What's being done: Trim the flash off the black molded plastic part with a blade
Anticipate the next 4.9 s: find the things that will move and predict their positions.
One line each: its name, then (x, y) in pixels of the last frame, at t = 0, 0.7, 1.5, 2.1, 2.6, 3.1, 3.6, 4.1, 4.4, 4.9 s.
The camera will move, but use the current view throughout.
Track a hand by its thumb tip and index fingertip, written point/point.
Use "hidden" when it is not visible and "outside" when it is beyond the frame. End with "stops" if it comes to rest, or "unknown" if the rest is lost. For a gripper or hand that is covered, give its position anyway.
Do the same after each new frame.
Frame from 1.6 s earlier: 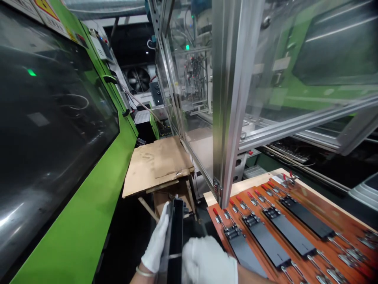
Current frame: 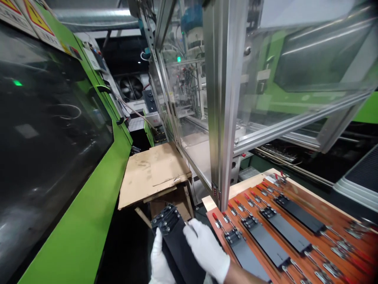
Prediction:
black molded plastic part: (178, 248) (185, 246) (194, 245) (191, 246) (195, 253) (200, 261) (206, 266) (217, 266) (219, 276) outside
thin metal trimming blade: (186, 224) (215, 267) outside (236, 275) outside (229, 274) (230, 280) outside (232, 271) (224, 269)
right hand: (182, 238)/(180, 240) (226, 276)/outside outside outside outside outside outside/(212, 273) outside/(217, 266) (242, 270)/(232, 279) (237, 281)/outside

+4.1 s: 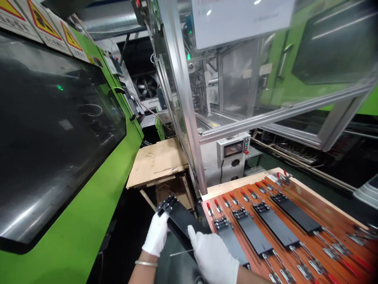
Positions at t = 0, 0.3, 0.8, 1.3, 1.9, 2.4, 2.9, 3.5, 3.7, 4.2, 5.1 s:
black molded plastic part: (183, 226) (182, 232) (181, 250) (177, 257) (176, 253) (180, 250) (186, 242) (175, 210) (169, 200) (171, 195) (168, 193)
thin metal trimming blade: (183, 252) (190, 228) (183, 224) (185, 234) (189, 235) (193, 239) (186, 253) (164, 226) (170, 203) (166, 204) (172, 187)
left hand: (174, 206)/(174, 201) (168, 212)/(165, 199) (167, 228)/(166, 217) (161, 235)/(158, 230) (160, 235)/(156, 230) (165, 232)/(162, 226) (168, 236)/(166, 226) (158, 210)/(157, 198) (155, 201)/(155, 190) (161, 194)/(162, 186) (157, 189)/(157, 183)
right hand: (205, 248)/(188, 230) (197, 227)/(189, 233) (188, 231)/(182, 235) (193, 240)/(185, 244) (197, 240)/(188, 241) (200, 247)/(192, 241) (198, 258)/(189, 248) (170, 230)/(165, 234) (170, 211)/(167, 210) (170, 208)/(169, 211) (177, 190)/(173, 196)

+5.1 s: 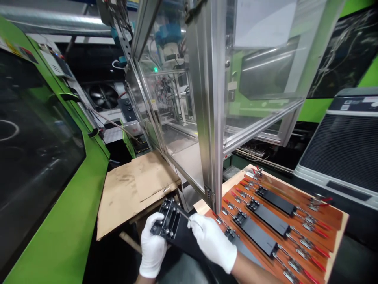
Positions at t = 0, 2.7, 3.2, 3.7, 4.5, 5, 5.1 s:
black molded plastic part: (182, 230) (179, 218) (170, 218) (165, 223) (161, 222) (166, 223) (167, 222)
thin metal trimming blade: (186, 218) (180, 244) (160, 254) (196, 231) (186, 236) (169, 242) (169, 243)
left hand: (164, 229)/(162, 219) (163, 228)/(164, 217) (153, 226)/(150, 220) (148, 232)/(141, 226) (145, 234)/(138, 229) (147, 232)/(144, 228) (149, 233)/(144, 227)
right hand: (194, 221)/(191, 231) (192, 247)/(190, 260) (165, 274)/outside (187, 248)/(187, 262) (185, 250)/(181, 262) (179, 257)/(173, 251) (179, 257)/(173, 254)

